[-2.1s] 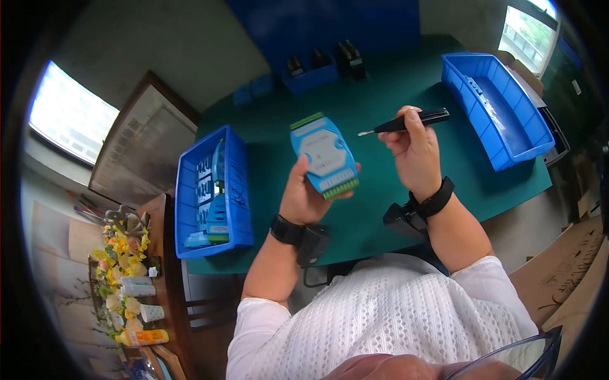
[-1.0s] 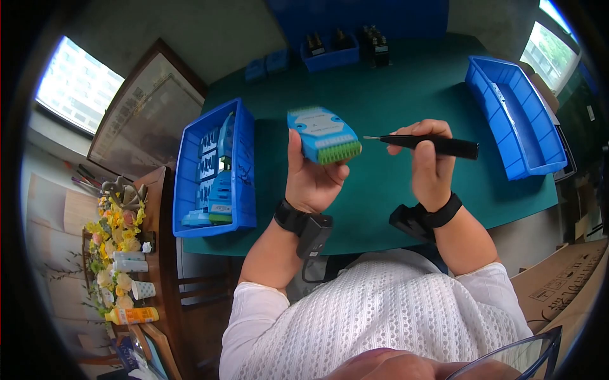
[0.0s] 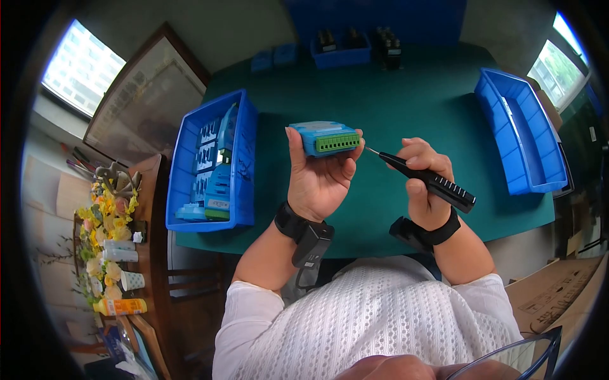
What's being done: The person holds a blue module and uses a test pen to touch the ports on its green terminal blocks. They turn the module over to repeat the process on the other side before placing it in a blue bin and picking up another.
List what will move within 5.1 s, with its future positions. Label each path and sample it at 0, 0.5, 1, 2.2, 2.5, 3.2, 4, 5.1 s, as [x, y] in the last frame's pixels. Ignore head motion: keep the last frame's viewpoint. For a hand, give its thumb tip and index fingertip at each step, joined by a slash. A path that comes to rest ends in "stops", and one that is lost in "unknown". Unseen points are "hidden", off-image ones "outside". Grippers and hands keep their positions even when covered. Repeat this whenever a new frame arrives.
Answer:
blue module with green terminal blocks: [324, 137] [329, 140] [327, 139] [329, 140] [329, 141] [332, 144] [334, 148] [336, 147]
black test pen: [425, 179] [424, 175] [423, 179] [420, 191] [422, 194] [419, 198] [420, 203] [418, 203]
left hand: [280, 130]/[337, 125] [285, 132]/[343, 128] [285, 133]/[340, 128] [290, 132]/[349, 129] [291, 131]/[349, 129] [294, 135]/[350, 129] [297, 137]/[356, 133] [297, 139]/[350, 131]
right hand: [404, 185]/[407, 162] [402, 180]/[407, 159] [391, 187]/[404, 165] [385, 197]/[402, 176] [384, 199]/[402, 178] [382, 205]/[401, 180] [385, 216]/[406, 187] [383, 216]/[404, 189]

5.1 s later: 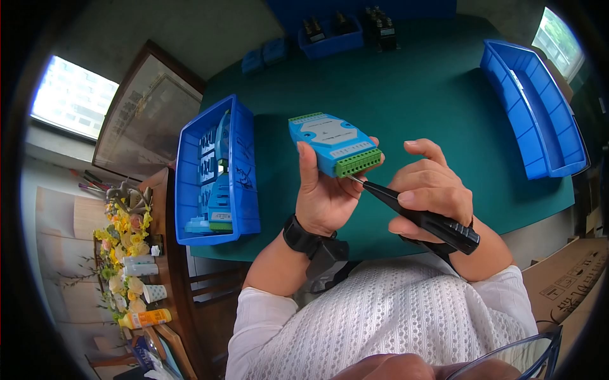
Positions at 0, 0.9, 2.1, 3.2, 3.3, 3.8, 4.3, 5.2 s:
blue module with green terminal blocks: [334, 144] [367, 169] [535, 82] [529, 89] stops
black test pen: [419, 213] [407, 161] [548, 79] hidden hidden [532, 126] [440, 117] [443, 127]
blue module with green terminal blocks: [221, 203] [221, 203] [221, 203] [221, 203] [221, 203] [221, 203] [222, 202] [365, 113]
left hand: [283, 147]/[343, 127] [378, 199]/[346, 115] [375, 178]/[343, 111] [371, 201]/[339, 118] [370, 254]/[342, 162] [193, 206]/[181, 184] [215, 205]/[202, 189] [358, 144]/[350, 113]
right hand: [381, 228]/[401, 198] [388, 198]/[384, 148] [543, 96]/[546, 72] unknown

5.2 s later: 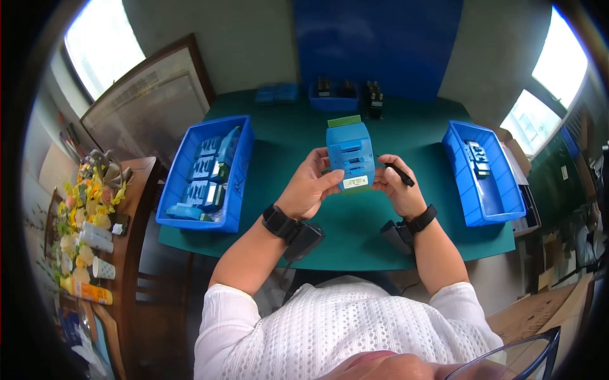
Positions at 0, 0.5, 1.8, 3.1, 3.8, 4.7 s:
black test pen: [399, 173] [386, 178] [392, 178] [427, 179] [429, 166] [419, 183]
blue module with green terminal blocks: [349, 155] [356, 172] [353, 179] [351, 183] [349, 180] [353, 185]
left hand: [343, 170]/[340, 152] [341, 186]/[340, 152] [349, 196]/[345, 159] [338, 195]/[354, 173] [337, 190]/[349, 168] [337, 196]/[354, 174]
right hand: [387, 168]/[378, 158] [362, 186]/[371, 166] [367, 191]/[380, 173] [414, 177]/[414, 176] [427, 157]/[418, 161] [397, 180]/[400, 178]

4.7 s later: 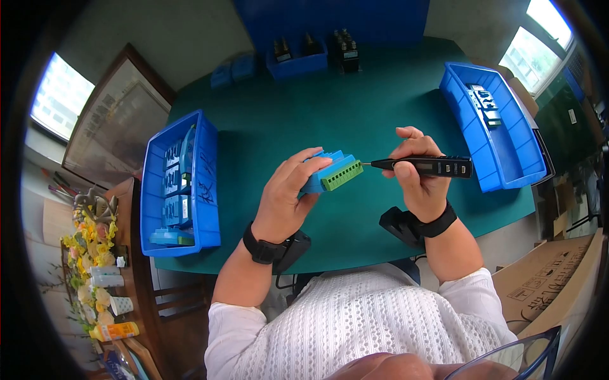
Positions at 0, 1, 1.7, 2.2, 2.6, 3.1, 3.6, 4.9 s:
black test pen: [422, 165] [427, 160] [429, 167] [432, 168] [426, 171] [430, 177] [431, 182] [421, 190]
right hand: [388, 166]/[392, 160] [411, 159]/[406, 159] [415, 174]/[407, 167] [416, 176]/[407, 167] [406, 179]/[402, 168] [411, 187]/[408, 168] [410, 195]/[412, 168] [399, 210]/[403, 178]

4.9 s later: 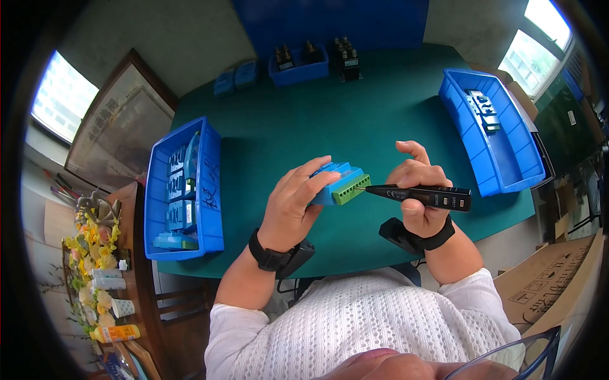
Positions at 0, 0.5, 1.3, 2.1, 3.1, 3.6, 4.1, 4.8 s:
black test pen: [419, 195] [417, 199] [418, 208] [430, 184] [419, 185] [418, 189] [414, 189] [412, 202]
blue module with green terminal blocks: [340, 183] [341, 184] [342, 186] [330, 183] [326, 211] [329, 211] [330, 211] [337, 210]
left hand: [317, 199]/[337, 174] [319, 199]/[338, 175] [320, 200]/[339, 175] [329, 203]/[320, 163] [325, 216]/[319, 169] [330, 221]/[322, 172] [333, 222]/[323, 173] [339, 223]/[329, 172]
right hand: [398, 214]/[402, 184] [394, 223]/[400, 188] [393, 232]/[405, 198] [436, 201]/[431, 167] [415, 205]/[414, 172] [404, 211]/[410, 176] [396, 207]/[403, 177] [372, 219]/[404, 189]

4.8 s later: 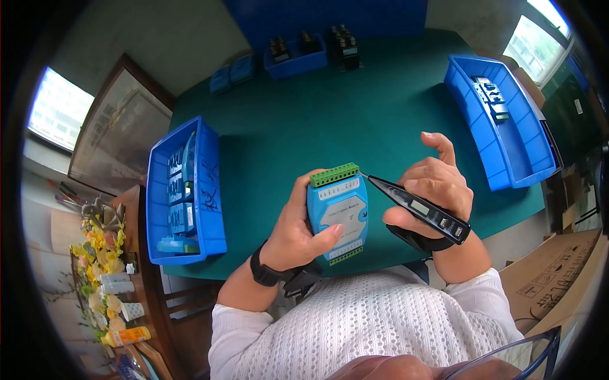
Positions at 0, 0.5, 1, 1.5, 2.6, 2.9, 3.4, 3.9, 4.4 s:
black test pen: [419, 207] [421, 196] [414, 188] [411, 190] [413, 196] [411, 196] [413, 195] [412, 189] [411, 193]
right hand: [374, 226]/[409, 193] [377, 214]/[413, 182] [374, 212]/[404, 178] [369, 202]/[402, 179] [367, 214]/[401, 183] [368, 215]/[400, 182] [370, 216]/[398, 182] [375, 201]/[395, 184] [379, 197]/[396, 185]

